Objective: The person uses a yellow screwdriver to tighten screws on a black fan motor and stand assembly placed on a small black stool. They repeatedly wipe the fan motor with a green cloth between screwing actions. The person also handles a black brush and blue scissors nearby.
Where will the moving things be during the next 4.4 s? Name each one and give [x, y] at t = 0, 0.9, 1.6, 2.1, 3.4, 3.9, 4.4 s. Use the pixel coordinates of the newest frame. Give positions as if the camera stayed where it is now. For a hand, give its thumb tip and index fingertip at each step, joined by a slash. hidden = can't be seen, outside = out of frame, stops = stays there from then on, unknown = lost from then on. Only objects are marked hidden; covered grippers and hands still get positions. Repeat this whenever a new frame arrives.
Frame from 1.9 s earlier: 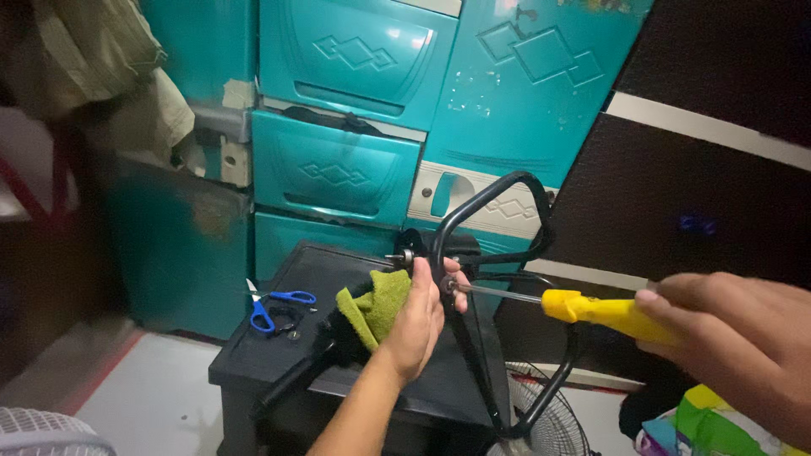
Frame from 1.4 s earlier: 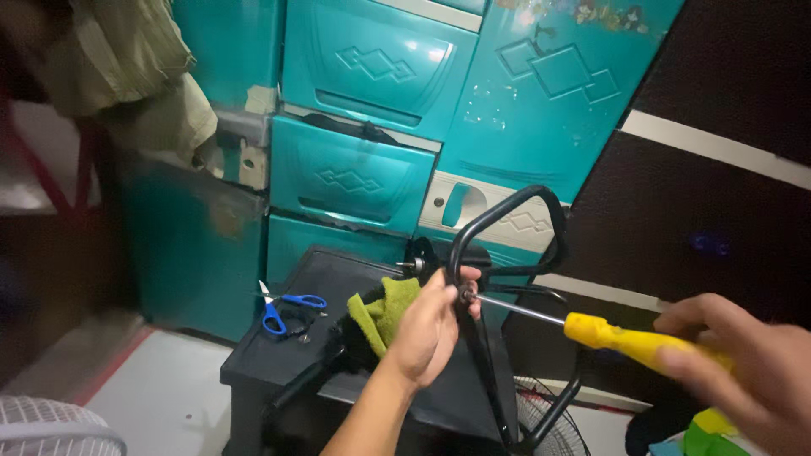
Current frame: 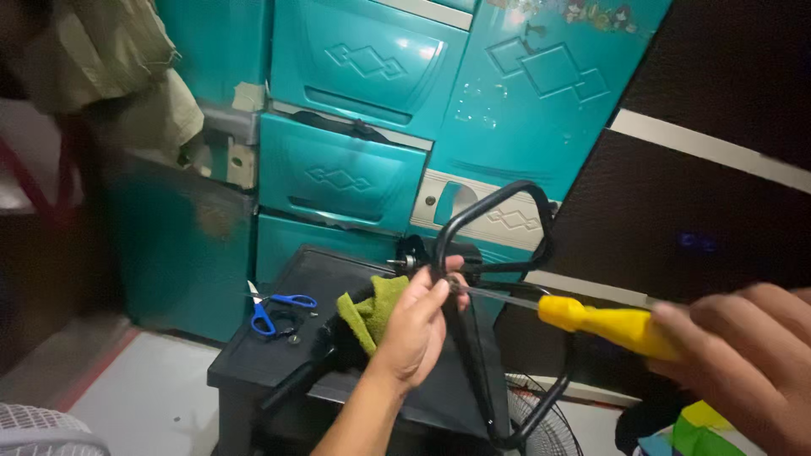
yellow screwdriver: [577, 315] [558, 293] [551, 304] [554, 312] [543, 298] [542, 314] [528, 306]
black fan motor and stand assembly: [471, 296] [465, 291] [460, 290] [460, 290] [457, 292] stops
left hand: [442, 282]/[458, 261] [429, 279]/[439, 259] [424, 272]/[433, 261] [423, 272]/[433, 256] [423, 270]/[436, 253] [421, 268]/[433, 251] [418, 267]/[429, 250]
right hand: [656, 371]/[648, 309] [661, 348]/[623, 282] [621, 361]/[595, 295] [604, 336]/[618, 339] [616, 357]/[614, 285] [591, 370]/[595, 325] [599, 364]/[593, 301]

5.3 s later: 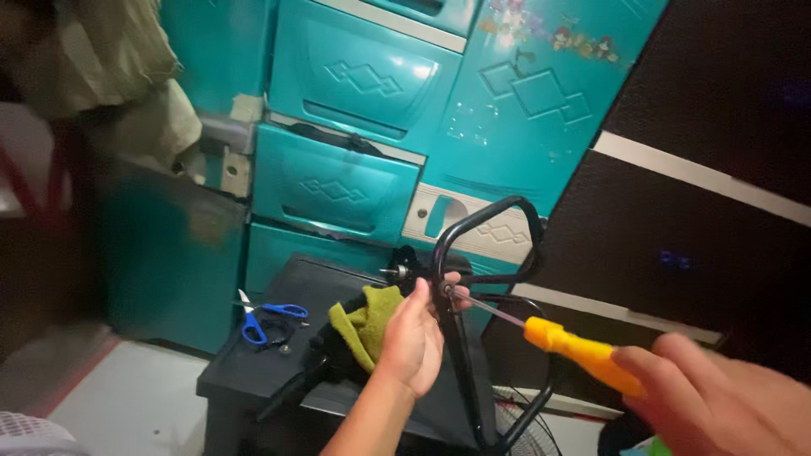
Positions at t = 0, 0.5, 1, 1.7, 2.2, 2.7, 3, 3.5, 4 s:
yellow screwdriver: [558, 339] [589, 333] [603, 376] [604, 377] [592, 386] [595, 356] [589, 346] [586, 382] [582, 363]
black fan motor and stand assembly: [464, 308] [477, 315] [498, 313] [490, 319] [483, 318] [480, 314] [478, 316] [478, 315] [471, 315]
left hand: [422, 284]/[453, 283] [449, 296]/[471, 302] [474, 310]/[499, 315] [437, 304]/[482, 327] [443, 305]/[483, 324] [436, 298]/[475, 315] [437, 298]/[475, 316] [443, 299]/[473, 315] [437, 291]/[469, 307]
right hand: [622, 409]/[605, 352] [670, 366]/[676, 347] [679, 449]/[657, 389] [652, 390]/[659, 396] [668, 454]/[648, 402] [646, 371]/[660, 345] [674, 404]/[664, 365] [650, 394]/[644, 385] [667, 421]/[630, 377]

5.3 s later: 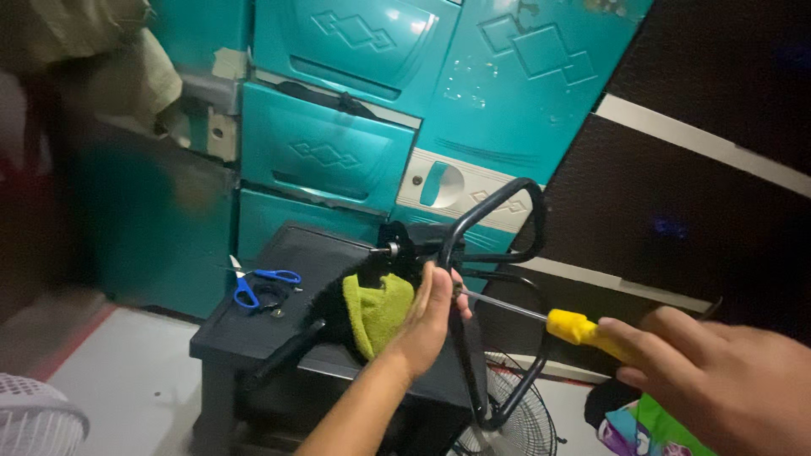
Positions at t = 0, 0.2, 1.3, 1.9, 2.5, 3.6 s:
yellow screwdriver: [566, 326] [567, 327] [569, 324] [545, 317] [550, 309] [541, 329]
left hand: [435, 272]/[459, 282] [432, 275]/[457, 285] [413, 269]/[452, 285] [395, 257]/[448, 276] [386, 261]/[443, 278] [411, 263]/[443, 278]
right hand: [628, 389]/[608, 327] [617, 364]/[617, 335] [640, 322]/[656, 317] [639, 366]/[592, 327] [627, 361]/[609, 310] [585, 397]/[592, 345]

